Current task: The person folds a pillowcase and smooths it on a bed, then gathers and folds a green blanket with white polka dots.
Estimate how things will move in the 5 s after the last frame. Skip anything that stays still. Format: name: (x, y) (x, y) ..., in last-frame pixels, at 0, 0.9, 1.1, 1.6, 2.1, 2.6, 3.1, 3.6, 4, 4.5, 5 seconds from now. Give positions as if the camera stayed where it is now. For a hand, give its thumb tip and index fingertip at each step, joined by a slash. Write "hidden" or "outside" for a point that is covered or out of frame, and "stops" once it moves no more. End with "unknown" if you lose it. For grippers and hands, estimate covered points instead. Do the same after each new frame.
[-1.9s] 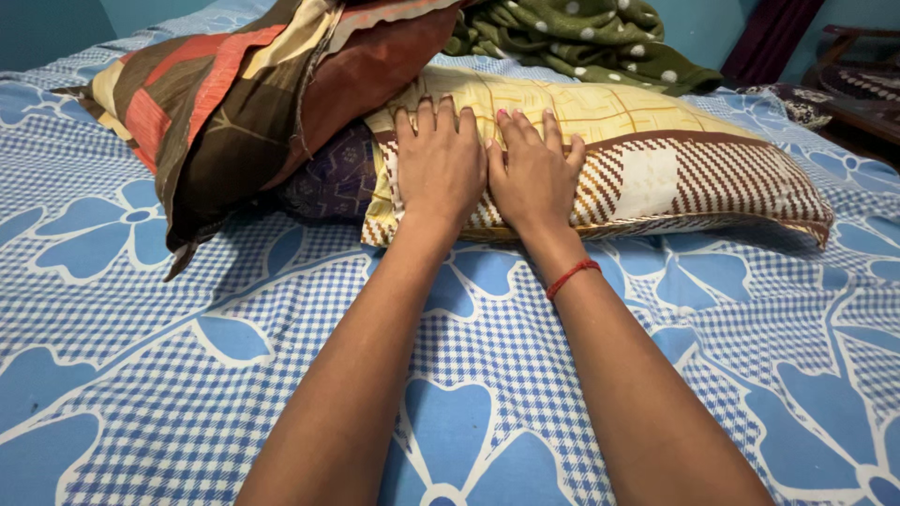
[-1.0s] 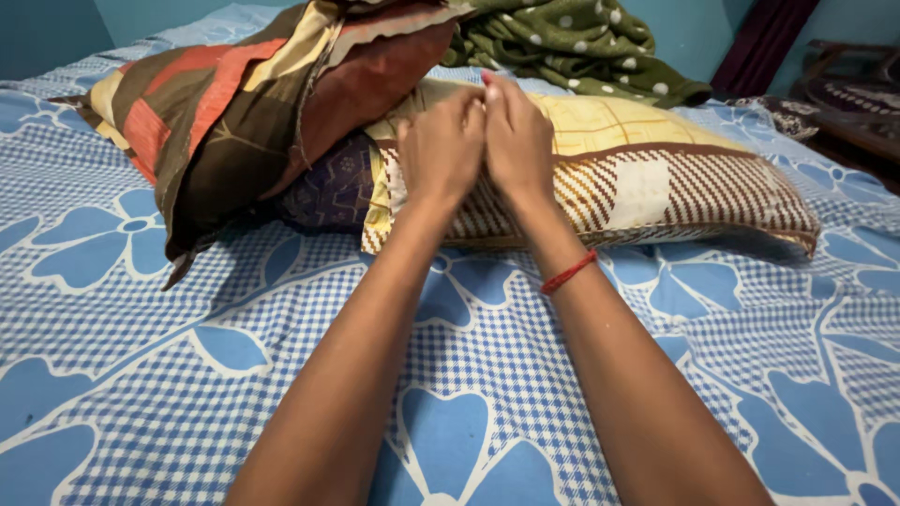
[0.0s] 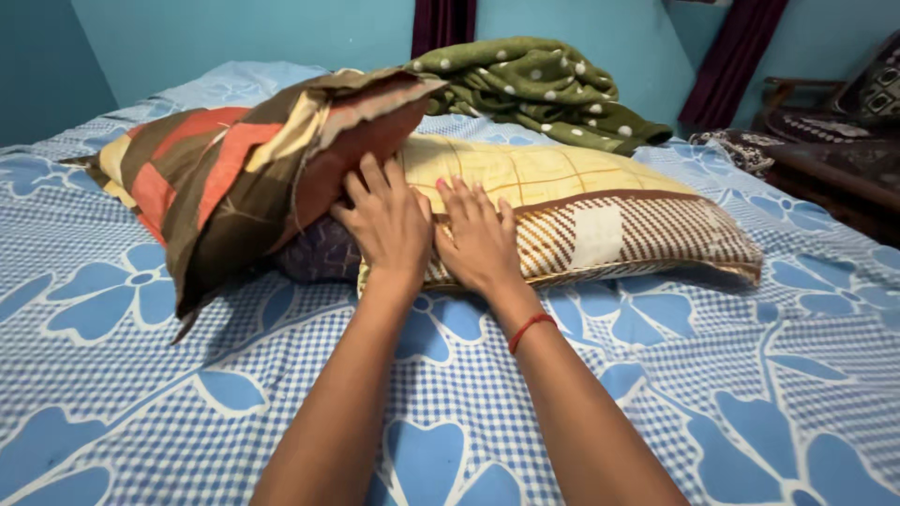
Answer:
brown and orange patterned pillow: (256, 169) (246, 200) (240, 189) (262, 201) (209, 215) (216, 206) (237, 215) (231, 202) (245, 217) (238, 261) (283, 245)
left hand: (411, 190)/(387, 169) (326, 242)/(279, 191) (300, 223)/(294, 234) (349, 206)/(332, 170) (355, 298)/(309, 211) (306, 259)/(301, 240) (329, 266)/(333, 250) (323, 265)/(327, 258) (331, 275)/(334, 261) (347, 324)/(344, 302) (360, 331)/(362, 294)
right hand: (439, 223)/(447, 176) (352, 256)/(315, 181) (352, 221)/(340, 200) (399, 191)/(388, 179) (479, 296)/(469, 266) (310, 281)/(272, 200) (322, 299)/(316, 219) (343, 283)/(326, 225) (338, 274)/(330, 245) (355, 336)/(336, 311) (373, 309)/(355, 276)

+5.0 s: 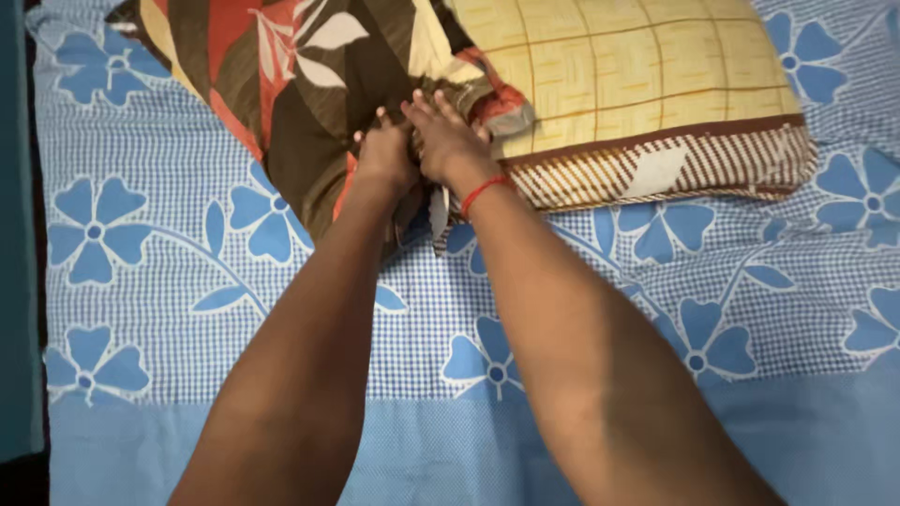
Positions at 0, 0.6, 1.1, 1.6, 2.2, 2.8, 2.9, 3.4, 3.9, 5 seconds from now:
brown and orange patterned pillow: (316, 70) (274, 60) outside hidden hidden hidden hidden hidden hidden hidden
left hand: (415, 168)/(414, 119) (337, 143)/(339, 131) unknown
right hand: (427, 161)/(405, 113) (365, 118)/(375, 121) unknown

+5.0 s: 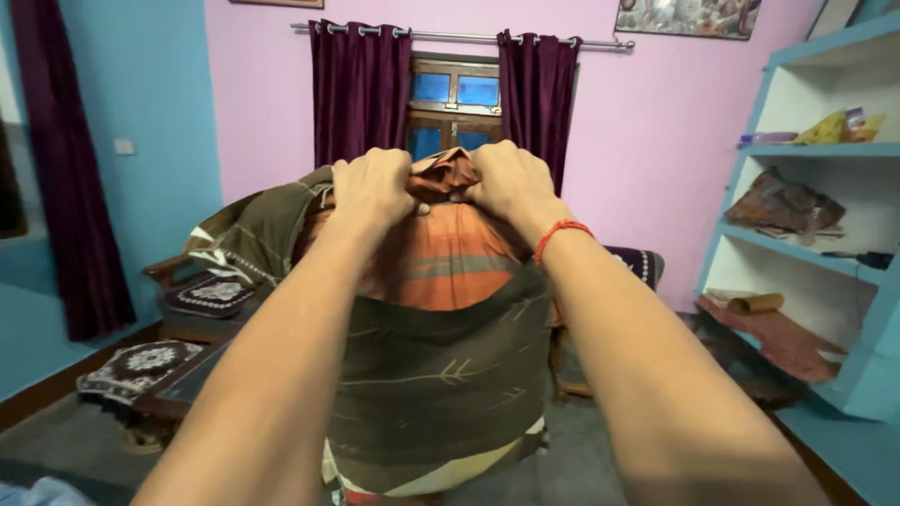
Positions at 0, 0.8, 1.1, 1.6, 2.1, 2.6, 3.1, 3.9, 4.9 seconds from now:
brown and orange patterned pillow: (429, 323) (442, 282) (451, 266) (449, 261) (443, 247) (446, 245) (445, 263) (396, 341) (396, 341)
left hand: (426, 212)/(402, 186) (446, 213)/(432, 191) (450, 208)/(436, 190) (447, 208)/(437, 192) (438, 201)/(427, 187) (438, 210)/(428, 198) (428, 218)/(425, 214) (411, 228)/(403, 187) (406, 209)/(405, 211)
right hand: (462, 193)/(485, 177) (466, 203)/(485, 190) (466, 201)/(484, 187) (464, 201)/(478, 190) (453, 193)/(465, 182) (452, 201)/(461, 194) (446, 212)/(458, 209) (435, 217)/(439, 208) (423, 198)/(416, 204)

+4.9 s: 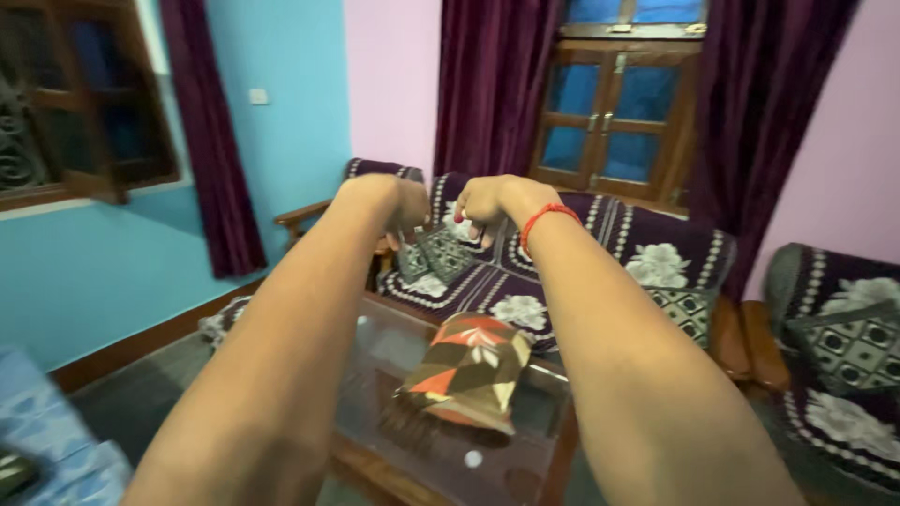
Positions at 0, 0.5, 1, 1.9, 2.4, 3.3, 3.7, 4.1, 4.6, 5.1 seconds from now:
left hand: (419, 237)/(428, 234) (282, 259)/(305, 246) (206, 261)/(192, 253) outside outside unknown
right hand: (466, 213)/(456, 221) (347, 225)/(350, 239) (314, 227)/(337, 216) (66, 186)/(96, 94) outside unknown

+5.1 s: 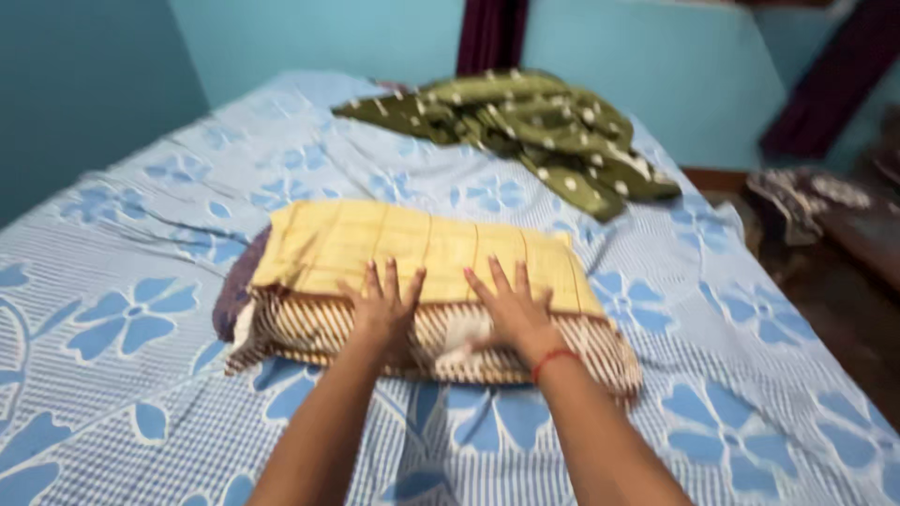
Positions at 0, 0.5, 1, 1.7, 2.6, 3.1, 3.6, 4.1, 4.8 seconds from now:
pillow in yellow checked pillowcase: (429, 292) (422, 311) (408, 303) (434, 305) (433, 293) (441, 307) (438, 316) stops
left hand: (419, 324)/(424, 263) (398, 329)/(413, 301) (401, 333)/(414, 289) (410, 325)/(420, 291) (411, 336)/(398, 310) (409, 348)/(398, 320) (410, 365)/(398, 338) (403, 373)/(392, 342) (384, 357)/(398, 309)
right hand: (468, 366)/(466, 275) (489, 324)/(487, 325) (452, 366)/(476, 297) (475, 340)/(486, 310) (470, 363)/(488, 343) (477, 371)/(490, 347) (468, 386)/(486, 362) (478, 380)/(492, 358) (486, 409)/(479, 332)

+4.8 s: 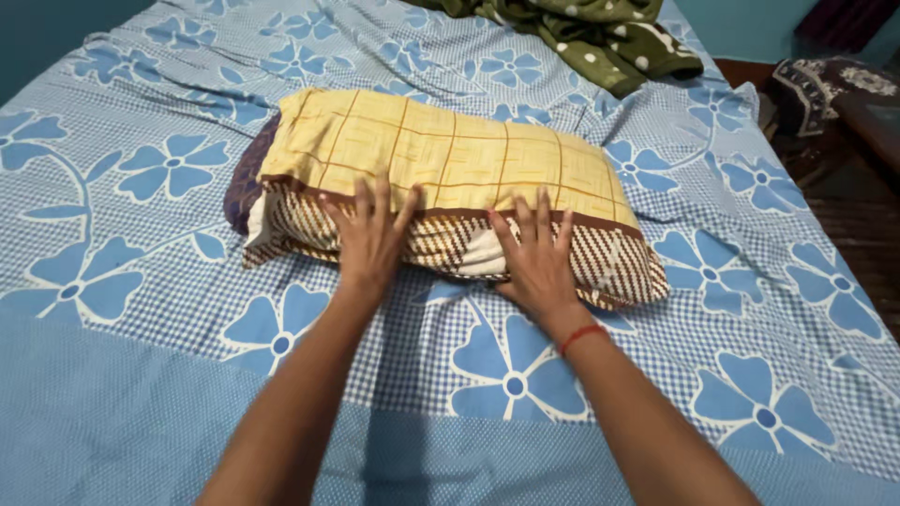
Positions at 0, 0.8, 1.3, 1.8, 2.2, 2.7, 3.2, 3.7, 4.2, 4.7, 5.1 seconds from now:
pillow in yellow checked pillowcase: (443, 194) (440, 185) (437, 178) (426, 179) (423, 184) (427, 188) (425, 183) (426, 162) (440, 143) (447, 137) (449, 137)
left hand: (390, 234)/(405, 185) (405, 217)/(430, 159) (430, 224)/(434, 161) (390, 210)/(427, 149) (395, 204)/(396, 181) (400, 205)/(410, 178) (396, 208)/(428, 163) (398, 165)/(404, 145) (450, 162)/(457, 105) (442, 183)/(459, 104) (448, 146)/(457, 109)
right hand: (493, 287)/(491, 207) (485, 265)/(462, 169) (486, 259)/(465, 166) (484, 253)/(458, 164) (483, 257)/(462, 169) (484, 259)/(462, 166) (479, 261)/(459, 166) (476, 194)/(476, 135) (490, 205)/(496, 119) (509, 159)/(495, 103) (499, 155)/(499, 118)

